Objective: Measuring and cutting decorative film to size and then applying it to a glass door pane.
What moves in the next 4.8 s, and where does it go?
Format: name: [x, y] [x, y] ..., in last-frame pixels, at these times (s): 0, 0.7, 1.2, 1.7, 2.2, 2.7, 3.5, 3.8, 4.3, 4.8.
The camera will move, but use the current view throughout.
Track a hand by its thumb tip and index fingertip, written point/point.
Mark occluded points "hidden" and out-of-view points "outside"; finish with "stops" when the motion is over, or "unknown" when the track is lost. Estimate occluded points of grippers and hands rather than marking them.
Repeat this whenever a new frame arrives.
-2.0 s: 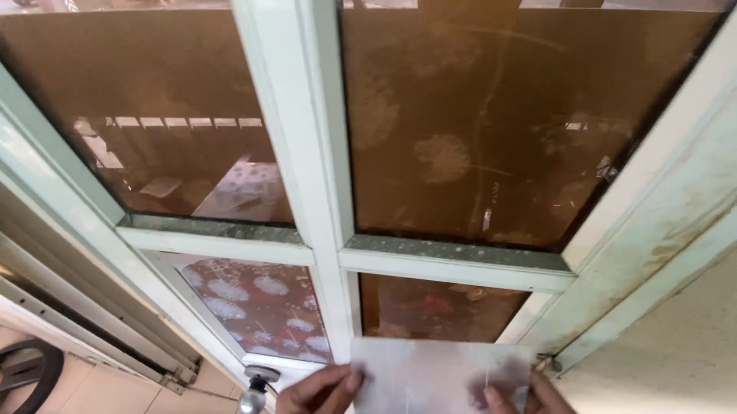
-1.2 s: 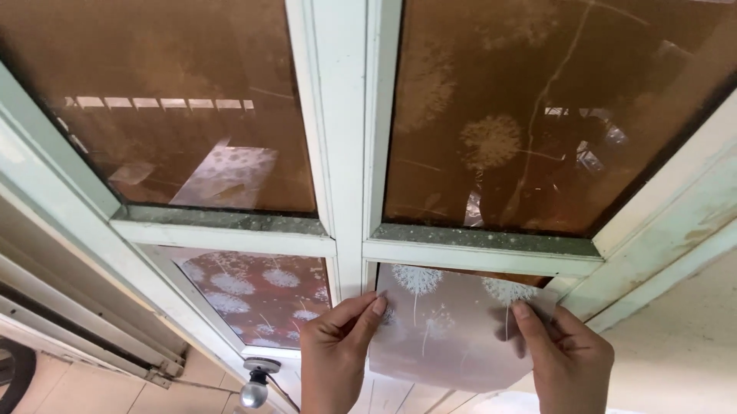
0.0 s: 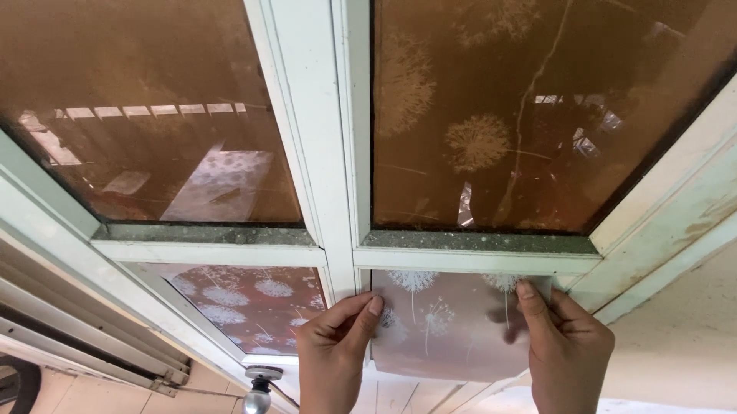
left hand: [378, 306]/[379, 294] [379, 305]/[377, 300] [431, 335]/[429, 315] [463, 347]/[465, 328] [463, 354]/[467, 332] [462, 351]/[465, 324] [462, 350]/[463, 319] [460, 347]/[462, 316] [460, 346]/[460, 316] [457, 349]/[457, 313]

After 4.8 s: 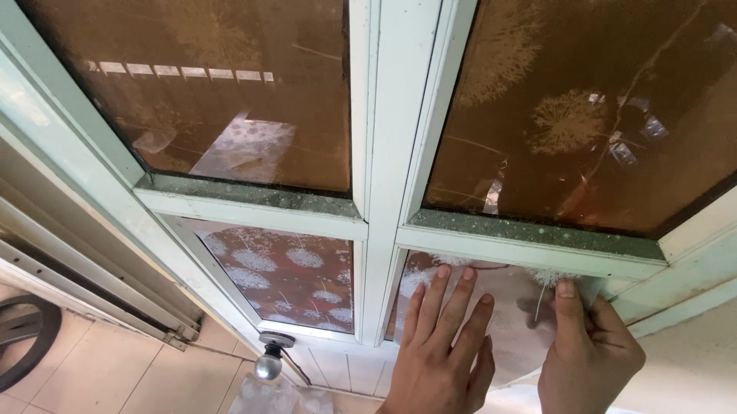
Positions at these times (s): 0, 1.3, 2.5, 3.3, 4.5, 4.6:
translucent dandelion-patterned film sheet: [480, 321] [485, 320] [479, 320] [486, 305] [481, 292] [483, 290]
left hand: [488, 336]/[493, 300] [463, 345]/[464, 306] [453, 350]/[451, 309] [429, 353]/[409, 318] [427, 368]/[396, 341] [424, 368]/[396, 342]
right hand: [564, 281]/[555, 288] [564, 281]/[552, 301] [549, 288]/[550, 311] [537, 309]/[546, 305] [543, 311]/[557, 306] [548, 310]/[560, 309]

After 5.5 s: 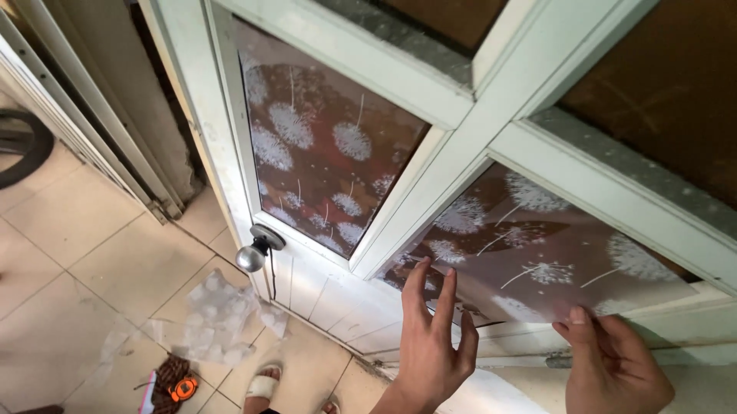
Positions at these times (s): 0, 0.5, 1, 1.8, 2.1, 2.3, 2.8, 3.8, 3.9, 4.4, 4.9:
translucent dandelion-patterned film sheet: [516, 255] [520, 255] [522, 253] [513, 262] [519, 264] [518, 264] [523, 269] [501, 272] [502, 270] [492, 286] [488, 266]
left hand: [466, 311]/[455, 271] [470, 325]/[448, 276] [469, 312]/[427, 263] [471, 312]/[466, 267] [483, 298]/[492, 269] [492, 301]/[503, 267] [542, 304]/[568, 252] [507, 305]/[524, 252] [507, 303]/[519, 251] [505, 287]/[494, 276] [471, 298]/[499, 284]
right hand: [573, 309]/[580, 315] [584, 308]/[586, 324] [617, 290]/[627, 293] [631, 295]/[634, 309] [633, 295]/[648, 300] [643, 295]/[659, 295] [649, 301]/[677, 294] [621, 303]/[624, 296] [607, 312]/[610, 312] [589, 349]/[587, 347] [610, 316]/[615, 306]

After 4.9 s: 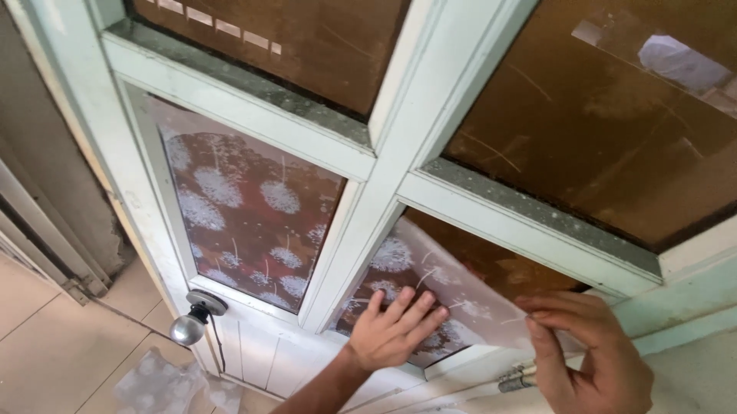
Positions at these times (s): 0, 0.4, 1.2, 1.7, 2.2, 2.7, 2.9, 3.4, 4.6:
translucent dandelion-patterned film sheet: [428, 294] [427, 286] [435, 280] [431, 286] [432, 288] [444, 287] [445, 285] [447, 278] [439, 285]
left hand: [421, 330]/[443, 311] [453, 334]/[436, 298] [436, 314]/[414, 271] [473, 297]/[447, 240] [479, 281]/[462, 232] [485, 288]/[463, 242] [495, 298]/[476, 250] [541, 299]/[542, 276] [471, 353]/[476, 337]
right hand: [532, 323]/[535, 313] [534, 297]/[538, 290] [530, 282]/[534, 275] [528, 286]/[538, 280] [537, 276]/[540, 269] [559, 291]/[593, 290] [560, 303]/[601, 301] [575, 349]/[590, 344] [534, 409]/[536, 401]

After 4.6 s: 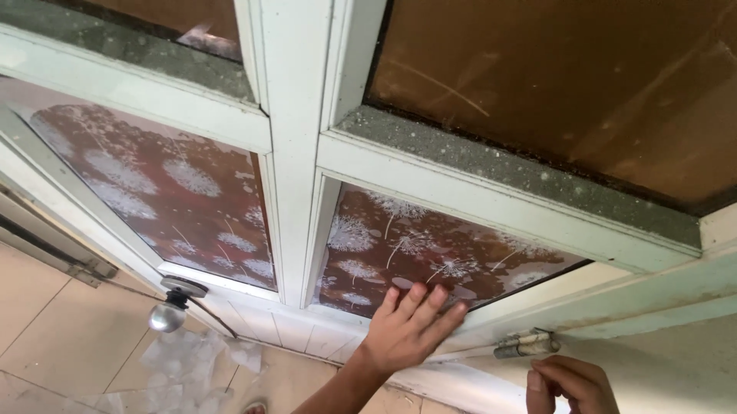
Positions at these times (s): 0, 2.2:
translucent dandelion-patterned film sheet: [420, 253] [410, 266]
left hand: [463, 319]/[464, 307] [348, 339]/[322, 299]
right hand: [532, 374]/[534, 365] outside

